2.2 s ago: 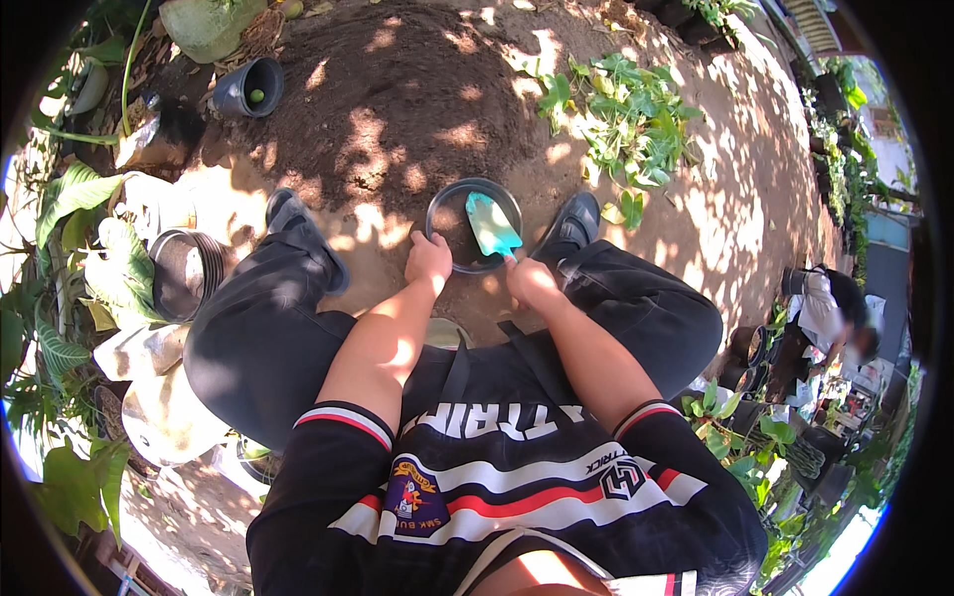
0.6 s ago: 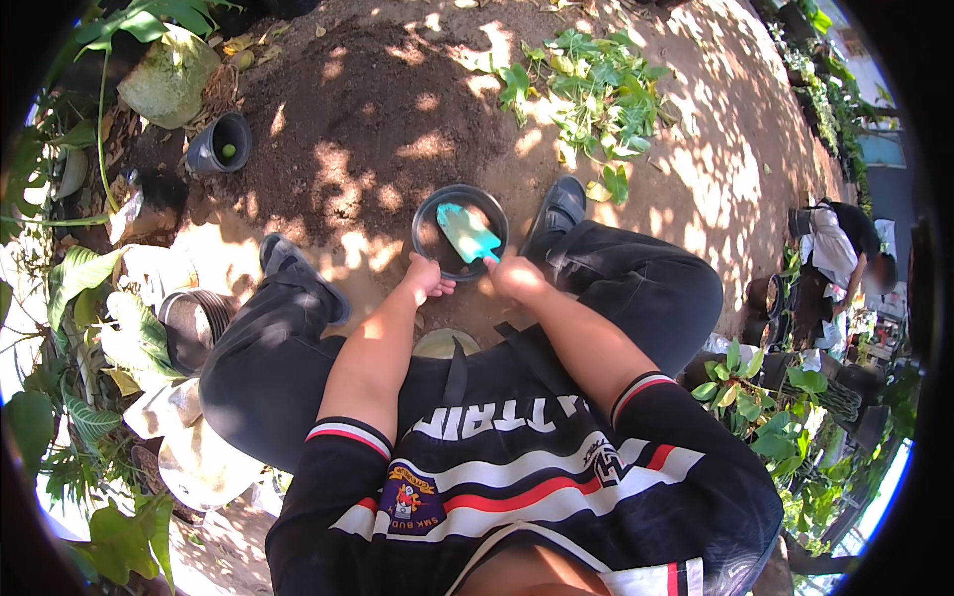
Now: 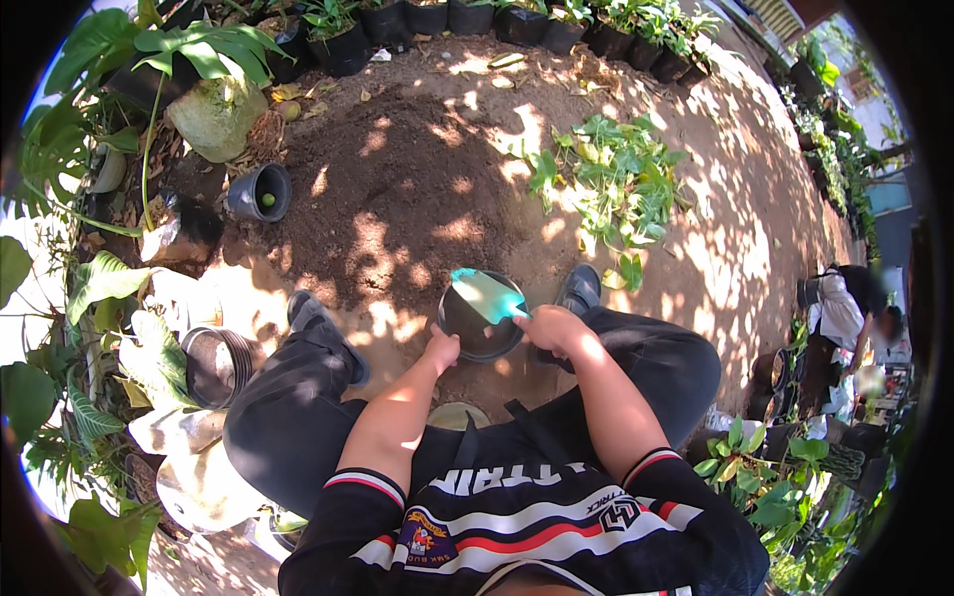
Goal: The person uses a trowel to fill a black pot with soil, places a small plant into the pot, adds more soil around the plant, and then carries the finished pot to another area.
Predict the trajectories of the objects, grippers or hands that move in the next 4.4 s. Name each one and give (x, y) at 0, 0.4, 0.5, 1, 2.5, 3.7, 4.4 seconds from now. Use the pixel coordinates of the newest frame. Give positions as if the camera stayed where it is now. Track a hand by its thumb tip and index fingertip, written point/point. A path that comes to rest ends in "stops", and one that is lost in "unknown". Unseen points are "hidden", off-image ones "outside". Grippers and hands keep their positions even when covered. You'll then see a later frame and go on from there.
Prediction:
teal garden trowel: (490, 298) (527, 248) (537, 245) (480, 187) (517, 308) (509, 328) (519, 273)
left hand: (452, 331)/(429, 322) (450, 303)/(449, 301) (450, 304)/(451, 304) (455, 314)/(456, 310) (420, 309)/(432, 321) (419, 313)/(431, 327) (440, 301)/(442, 311)
right hand: (517, 319)/(538, 334) (547, 274)/(563, 282) (558, 267)/(576, 276) (491, 193)/(510, 194) (542, 319)/(552, 315) (539, 327)/(549, 321) (550, 293)/(566, 298)

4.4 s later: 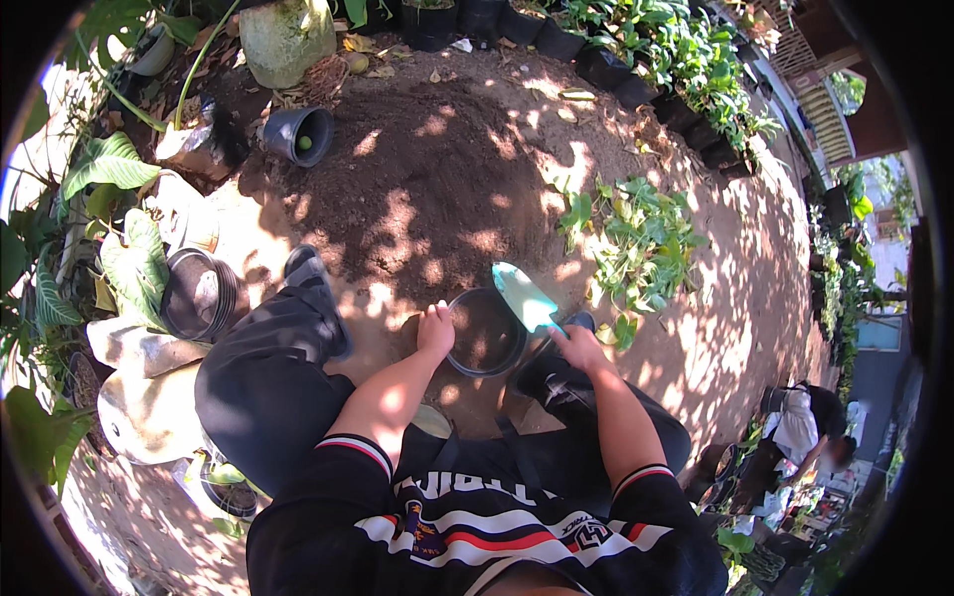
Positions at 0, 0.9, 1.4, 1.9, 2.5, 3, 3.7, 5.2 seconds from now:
teal garden trowel: (528, 301) (493, 148) (456, 233) (521, 288) (515, 341) (499, 344) (561, 290) (555, 294)
left hand: (442, 303)/(439, 312) (445, 321)/(450, 323) (447, 311)/(447, 316) (448, 310)/(443, 300) (443, 332)/(432, 330) (426, 313)/(422, 323) (438, 329)/(433, 341) (458, 352)/(460, 364)
right hand: (551, 330)/(562, 338) (499, 171)/(509, 184) (464, 252)/(472, 264) (540, 305)/(549, 319) (531, 353)/(538, 361) (529, 353)/(540, 368) (589, 314)/(593, 339) (580, 321)/(589, 344)

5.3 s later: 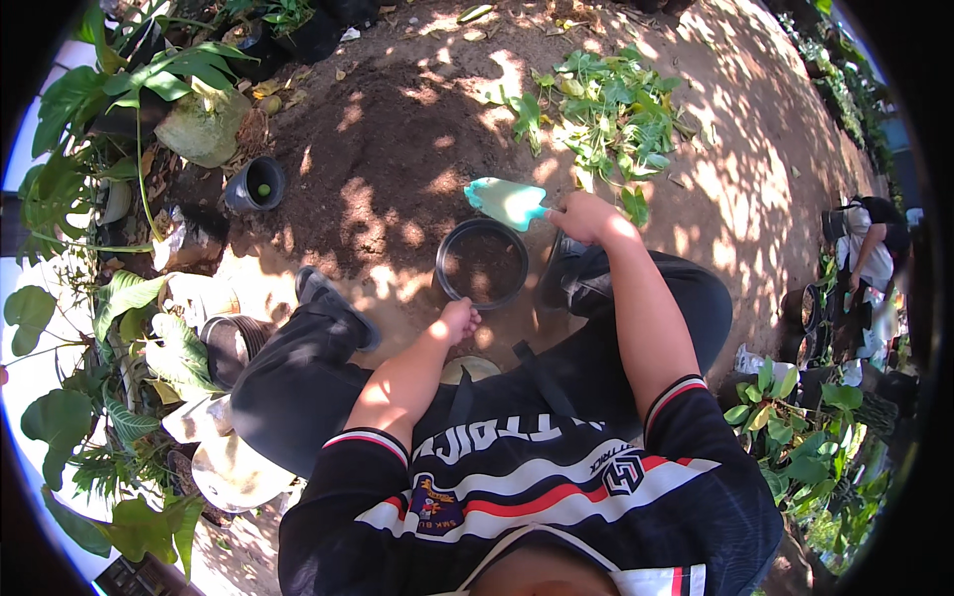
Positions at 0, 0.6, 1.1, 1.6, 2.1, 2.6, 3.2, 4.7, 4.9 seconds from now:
teal garden trowel: (511, 204) (513, 253) (511, 258) (501, 264) (500, 264) (482, 234) (402, 208) (514, 250) (514, 256)
left hand: (469, 298)/(474, 310) (449, 271)/(456, 287) (455, 268)/(462, 281) (457, 269)/(463, 279) (454, 271)/(452, 275) (458, 266)/(447, 260) (465, 272)/(457, 269) (436, 274)/(444, 284) (440, 274)/(442, 286)
right hand: (548, 214)/(574, 232) (552, 256)/(565, 254) (544, 271)/(562, 273) (532, 277)/(548, 290) (534, 284)/(550, 294) (517, 259)/(534, 269) (425, 225)/(435, 237) (551, 250)/(558, 246) (550, 252)/(558, 249)

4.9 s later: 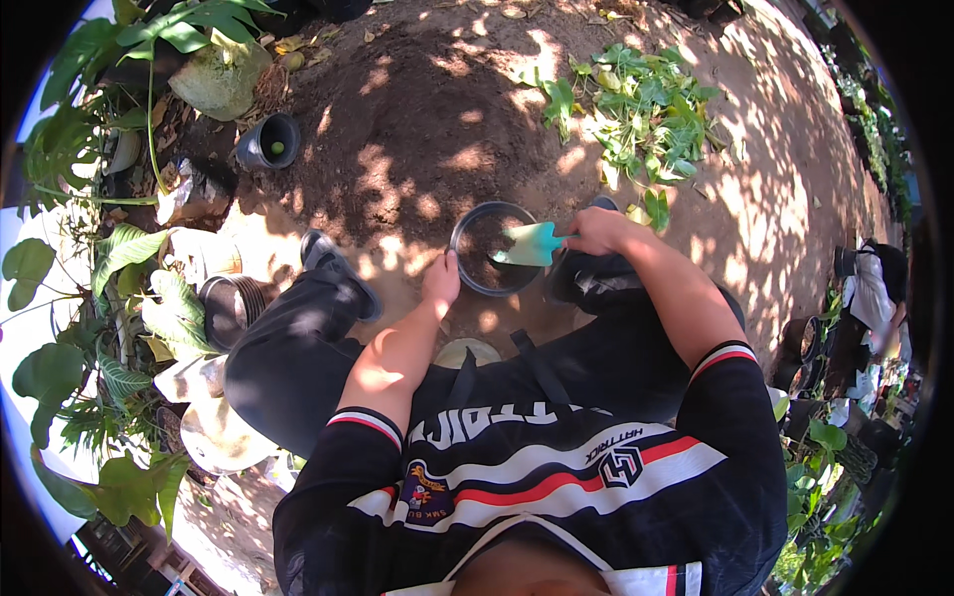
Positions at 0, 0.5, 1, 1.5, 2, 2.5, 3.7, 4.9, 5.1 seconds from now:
teal garden trowel: (531, 244) (555, 233) (523, 239) (498, 245) (492, 237) (490, 245) (489, 256) (492, 241) (490, 245)
left hand: (451, 252)/(452, 264) (474, 268)/(472, 281) (457, 267)/(455, 281) (466, 257)/(457, 262) (476, 260)/(459, 261) (479, 264)/(457, 264) (484, 285)/(467, 278) stops
right hand: (568, 246)/(576, 243) (603, 235)/(596, 229) (566, 253)/(558, 246) (526, 262)/(528, 263) (508, 267)/(513, 267) (492, 277)/(497, 278) (484, 293)/(491, 292) (510, 252)/(514, 253) (496, 272)/(500, 270)

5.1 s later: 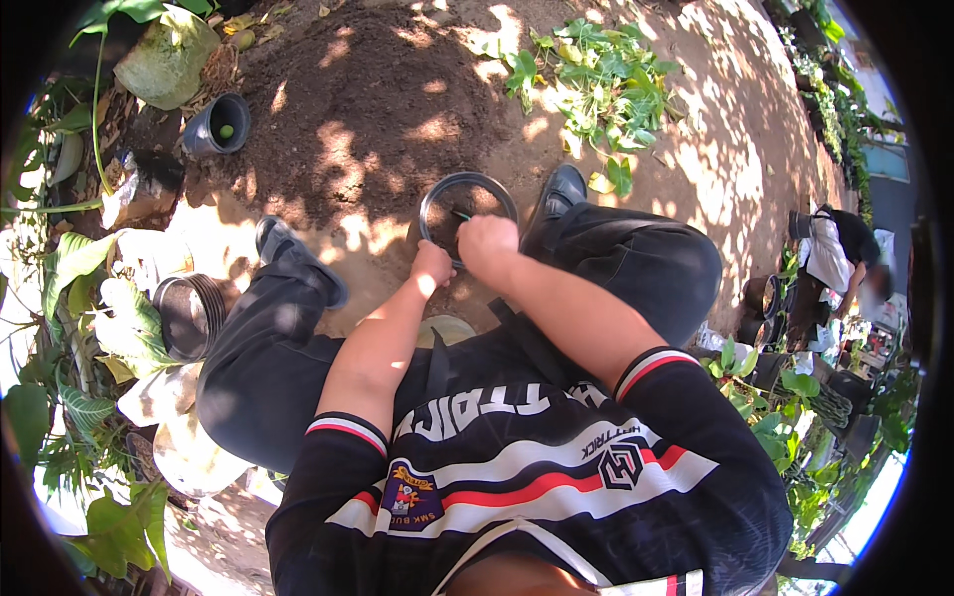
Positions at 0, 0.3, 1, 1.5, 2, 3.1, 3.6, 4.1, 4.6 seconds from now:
left hand: (447, 254)/(433, 254) (440, 251)/(433, 254) (444, 250)/(431, 254) (443, 250)/(431, 254) (439, 255)/(431, 257) (445, 256)/(430, 254) (451, 262)/(447, 268) (455, 263)/(452, 274) (450, 258)/(443, 260)
right hand: (471, 243)/(473, 242) (491, 220)/(492, 220) (468, 247)/(468, 243) (466, 250)/(467, 249) (459, 260)/(462, 258) (479, 242)/(481, 241) (492, 230)/(494, 228) (499, 238)/(497, 230) (514, 235)/(512, 226)

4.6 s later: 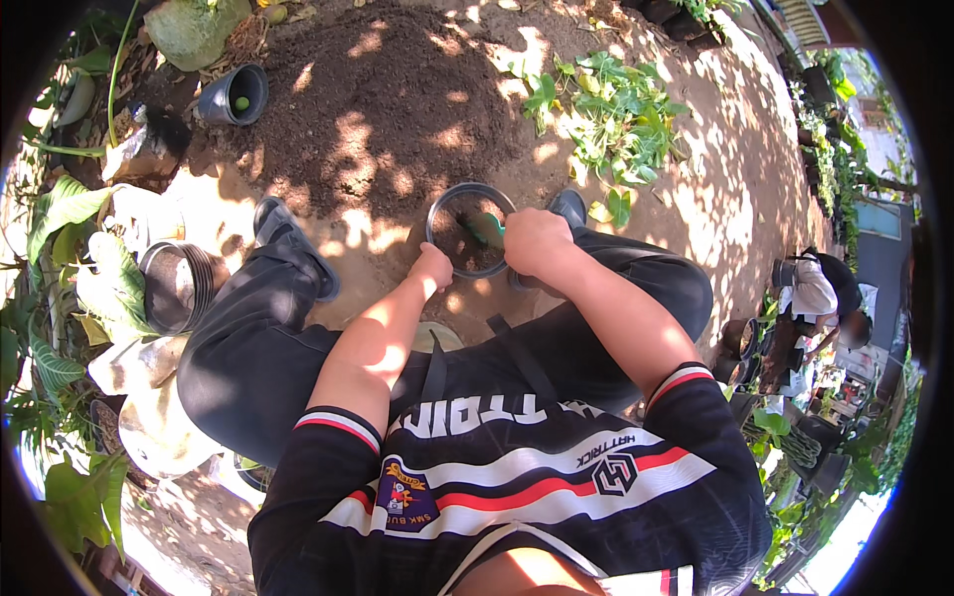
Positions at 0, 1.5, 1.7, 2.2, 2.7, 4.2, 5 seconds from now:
teal garden trowel: (486, 226) (429, 116) (419, 109) (428, 118) (428, 118) (416, 113) (476, 80)
black plastic pot: (473, 229) (485, 248) (481, 251) (442, 258) (426, 263) (475, 232) (475, 232)
small leafy plant cutting: hidden hidden hidden hidden (590, 148) (280, 172) (309, 159)
left hand: (446, 266)/(439, 268) (430, 226)/(435, 228) (428, 228)/(432, 231) (396, 235)/(396, 241) (381, 234)/(377, 247) (308, 87)/(313, 86) (386, 104)/(385, 101)
right hand: (523, 250)/(520, 241) (460, 143)/(458, 150) (431, 131)/(433, 144) (569, 161)/(571, 166) (589, 152)/(592, 158) (442, 126)/(463, 141) (510, 97)/(525, 116)

